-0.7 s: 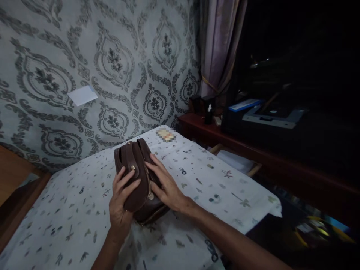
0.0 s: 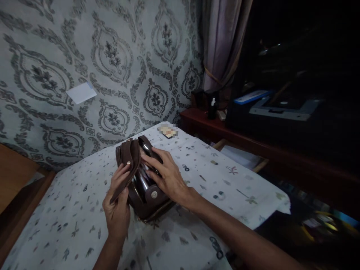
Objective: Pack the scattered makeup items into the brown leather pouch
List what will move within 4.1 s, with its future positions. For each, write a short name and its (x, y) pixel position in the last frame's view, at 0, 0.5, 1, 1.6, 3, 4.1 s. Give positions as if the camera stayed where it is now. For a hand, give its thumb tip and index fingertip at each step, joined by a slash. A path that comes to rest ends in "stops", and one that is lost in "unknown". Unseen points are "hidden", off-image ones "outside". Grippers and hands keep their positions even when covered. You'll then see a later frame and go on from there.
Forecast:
brown leather pouch: (143, 180) (143, 180) (142, 183) (145, 186) (138, 185) (142, 182)
pink and white cosmetic tube: hidden hidden (142, 183) (144, 169) (137, 182) hidden
left hand: (126, 183)/(129, 173) (126, 183)/(130, 174) (121, 183)/(127, 173) (120, 182)/(124, 174) (116, 180)/(117, 167) (138, 187)/(142, 175)
right hand: (150, 169)/(142, 155) (146, 171)/(141, 163) (147, 170)/(141, 169) (145, 149)/(155, 159) (145, 203)/(146, 191) (154, 177)/(154, 155)

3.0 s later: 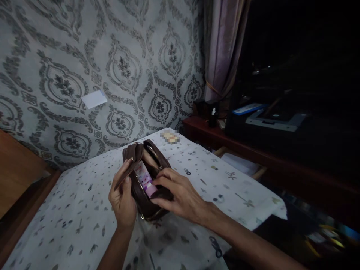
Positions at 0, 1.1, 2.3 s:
left hand: (128, 175)/(129, 164) (145, 184)/(150, 172) (145, 192)/(155, 180)
right hand: (151, 198)/(152, 187) (160, 176)/(159, 157) (153, 189)/(157, 162)

